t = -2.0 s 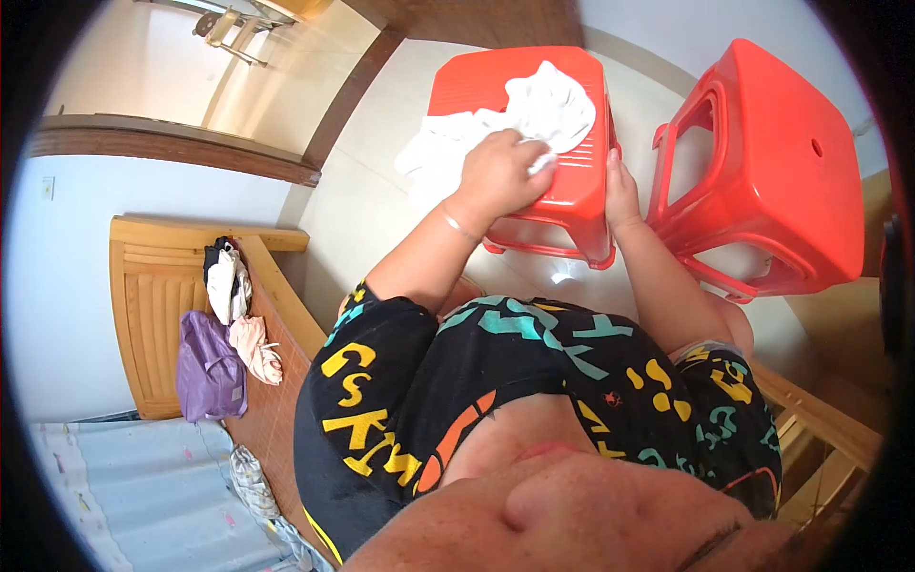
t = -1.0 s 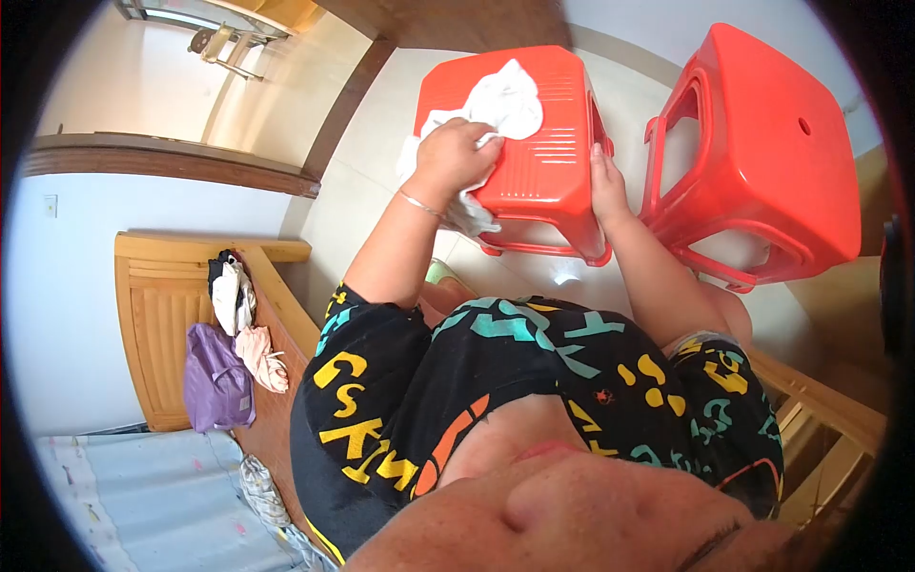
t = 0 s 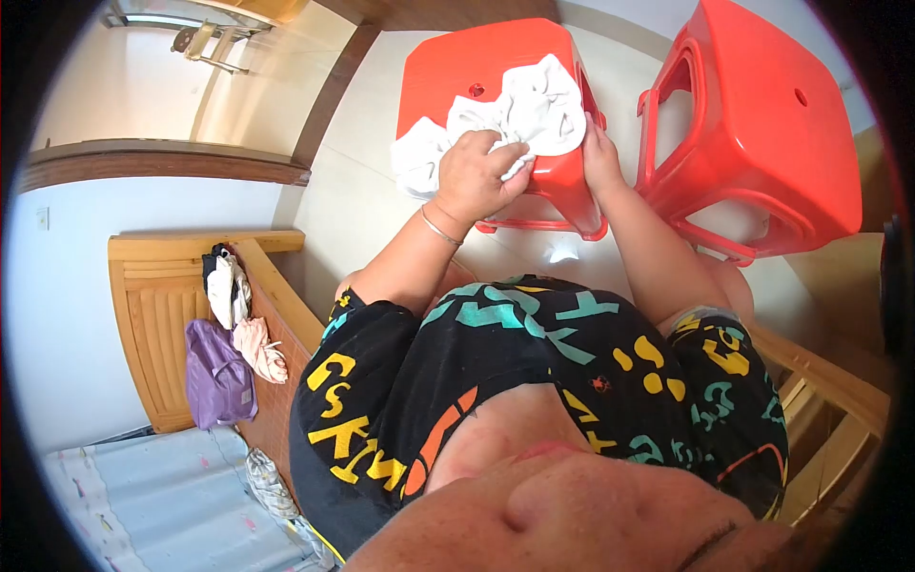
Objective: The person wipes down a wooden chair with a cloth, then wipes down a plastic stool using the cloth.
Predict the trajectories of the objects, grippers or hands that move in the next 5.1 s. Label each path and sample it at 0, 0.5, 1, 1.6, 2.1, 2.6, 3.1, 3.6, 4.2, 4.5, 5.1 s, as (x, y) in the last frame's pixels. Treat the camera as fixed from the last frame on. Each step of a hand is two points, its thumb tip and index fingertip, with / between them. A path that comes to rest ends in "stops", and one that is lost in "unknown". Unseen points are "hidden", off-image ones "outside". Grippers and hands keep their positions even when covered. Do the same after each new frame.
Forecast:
white cloth: (497, 120) (521, 137) (444, 107) (476, 113) (443, 170) (415, 170) (406, 190) (411, 190) (404, 188) (396, 181) (401, 188)
red plastic stool: (497, 117) (495, 114) (510, 124) (495, 123) (496, 126) (480, 127) (478, 133) (481, 133) (479, 134) stops
left hand: (528, 167)/(525, 149) (562, 147)/(563, 129) (478, 130)/(455, 104) (503, 72)/(490, 54) (406, 138)/(386, 132) (439, 190)/(386, 161) (385, 174)/(367, 164) (391, 149)/(380, 145) (385, 146)/(376, 138) (399, 169)/(381, 151) (417, 196)/(382, 168)
right hand: (585, 118)/(572, 118) (573, 120)/(568, 111) (587, 114)/(572, 120) (587, 113)/(562, 118) (586, 114)/(565, 120) (532, 123)/(555, 93) stops

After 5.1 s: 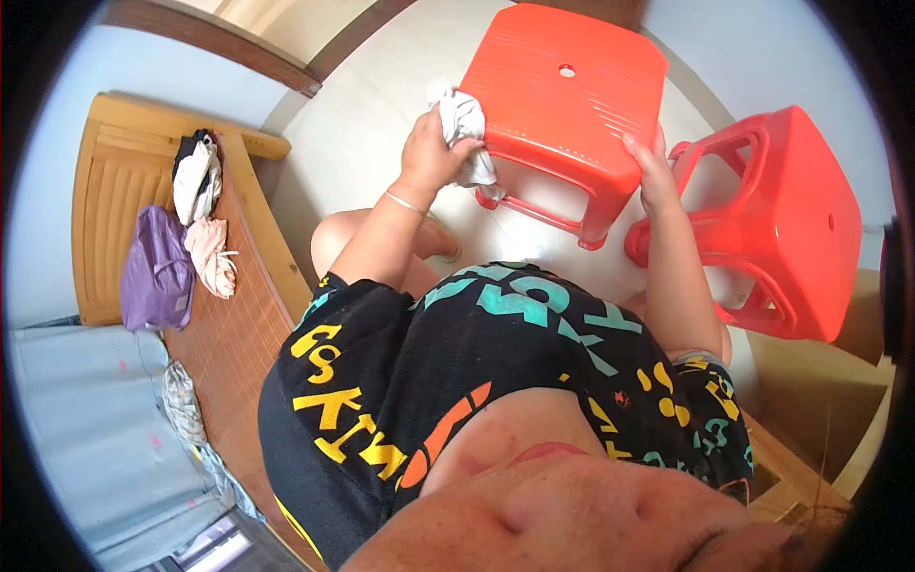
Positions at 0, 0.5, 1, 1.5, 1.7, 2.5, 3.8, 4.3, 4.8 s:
white cloth: (463, 129) (569, 160) (530, 167) (563, 194) (552, 191) (608, 216) (586, 221) (513, 184) (432, 146)
left hand: (476, 143)/(452, 101) (592, 211)/(620, 207) (543, 193)/(566, 183) (576, 220)/(601, 213) (565, 209)/(590, 201) (623, 235)/(637, 221) (617, 237)/(615, 222) (502, 193)/(504, 174) (406, 100)/(401, 84)

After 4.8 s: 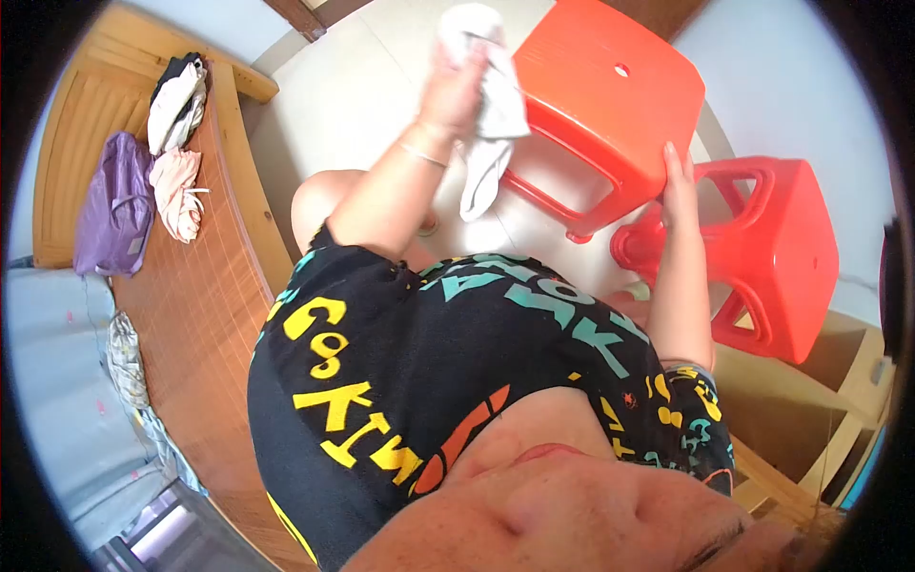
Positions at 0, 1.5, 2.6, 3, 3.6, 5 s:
white cloth: (492, 103) (509, 160) (494, 121) (508, 58) (489, 106) (436, 90)
red plastic stool: (598, 114) (590, 101) (597, 100) (601, 98) (609, 98) (581, 136)
left hand: (483, 49)/(474, 32) (483, 117)/(494, 122) (516, 63)/(533, 77) (512, 15)/(531, 32) outside/(541, 36) (398, 33)/(435, 39)
right hand: (671, 141)/(673, 133) (675, 142)/(672, 135) (675, 141)/(675, 133) (676, 145)/(678, 137) (675, 169)/(686, 146) (670, 190)/(637, 177)

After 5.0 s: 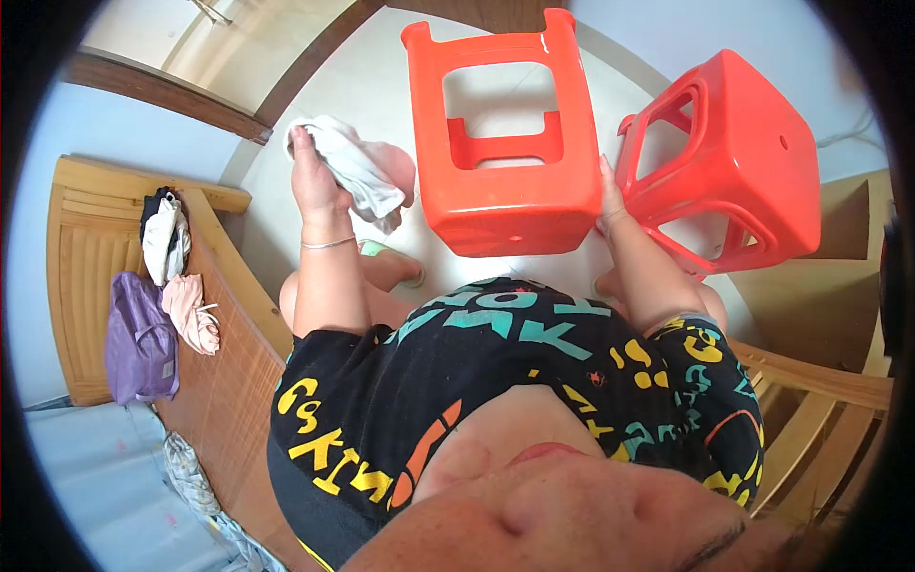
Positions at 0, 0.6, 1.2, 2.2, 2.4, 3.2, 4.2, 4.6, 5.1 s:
white cloth: (352, 166) (448, 183) (461, 188) (477, 171) (470, 142) (469, 158) (455, 125) (460, 169) (399, 123)
red plastic stool: (503, 143) (506, 152) (512, 150) (522, 142) (521, 139) (521, 142) (520, 141) (506, 153) (490, 165)
left hand: (301, 134)/(333, 124) (477, 208)/(464, 176) (492, 224)/(475, 185) (487, 197)/(479, 167) (480, 158)/(466, 132) (467, 169)/(465, 147) (456, 138)/(447, 120) (461, 183)/(452, 161) (406, 130)/(392, 119)
right hand: (604, 153)/(573, 156) (598, 173)/(577, 175) (602, 173)/(582, 183) (573, 189)/(608, 162) (573, 189)/(608, 162) (573, 189)/(608, 162) (574, 189)/(607, 159) (575, 190)/(601, 155) (574, 194)/(592, 153)

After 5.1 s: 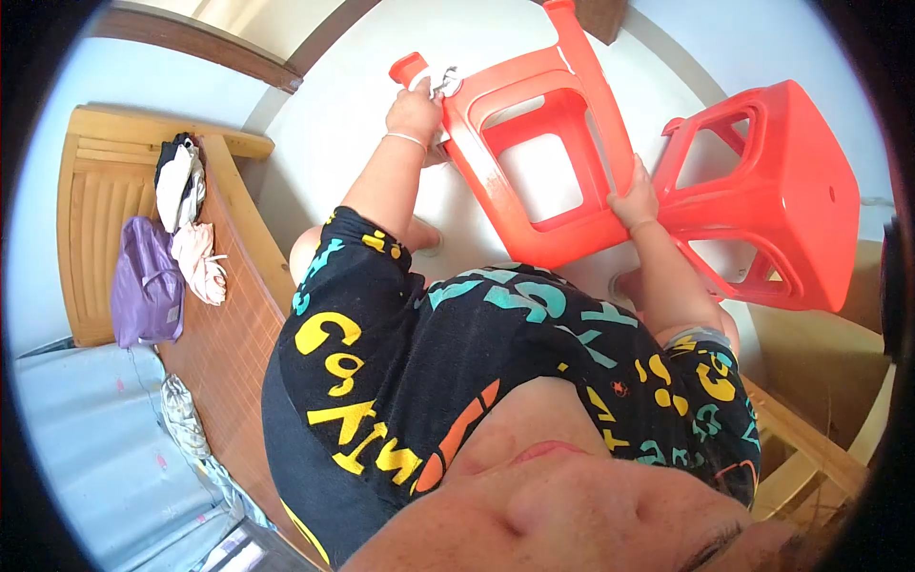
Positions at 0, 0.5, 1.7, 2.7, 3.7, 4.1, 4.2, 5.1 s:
white cloth: (436, 89) (538, 78) (607, 75) (585, 101) (621, 165) (607, 67) (589, 82) (571, 76)
red plastic stool: (529, 146) (536, 143) (558, 141) (565, 146) (563, 134) (571, 143) (565, 139) (555, 127)
left hand: (443, 97)/(429, 83) (537, 93)/(528, 77) (608, 92)/(597, 73) (617, 68)/(603, 58) (636, 170)/(629, 155) (614, 69)/(599, 58) (608, 59)/(592, 49) (588, 44)/(574, 36)
right hand: (614, 192)/(639, 153) (614, 193)/(640, 154) (617, 195)/(645, 158) (620, 192)/(644, 158) (620, 180)/(660, 156) (614, 184)/(642, 155) stops

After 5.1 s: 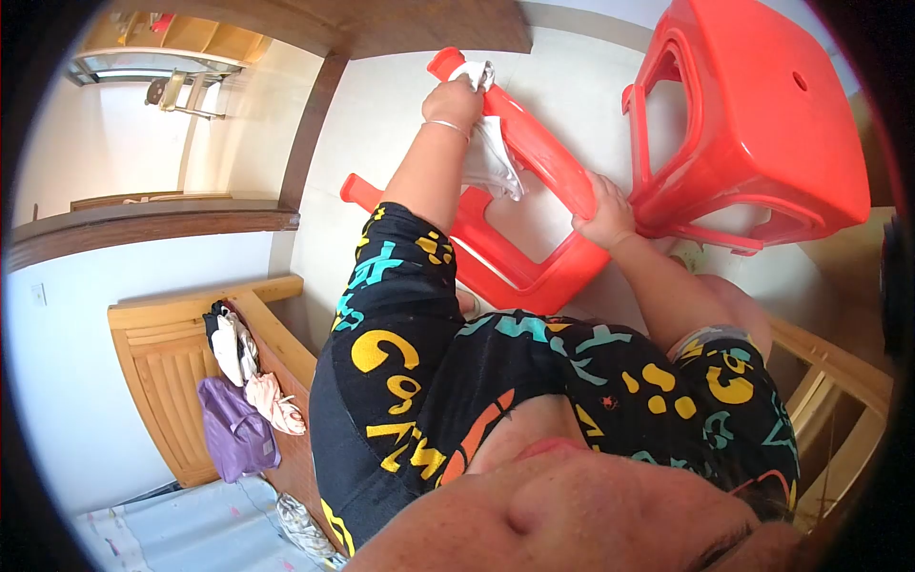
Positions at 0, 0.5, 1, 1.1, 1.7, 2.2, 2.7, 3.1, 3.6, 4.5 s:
white cloth: (486, 132) (495, 124) (523, 146) (519, 169) (359, 226) (393, 206) (365, 185) (398, 199) (417, 225) (479, 170)
left hand: (480, 91)/(466, 88) (489, 89)/(477, 84) (536, 144)/(518, 136) (521, 156)/(506, 142) (319, 218)/(298, 208) (420, 222)/(369, 203) (366, 193)/(345, 172) (404, 214)/(386, 188) (445, 243)/(404, 216) (481, 199)/(472, 151)
right hand: (581, 213)/(590, 167) (579, 212)/(589, 167) (578, 214)/(588, 169) (578, 214)/(588, 168) (576, 216)/(585, 170) (574, 214)/(585, 169) (574, 215)/(585, 169) (574, 215)/(585, 169) (575, 217)/(586, 170) (604, 184)/(600, 194)

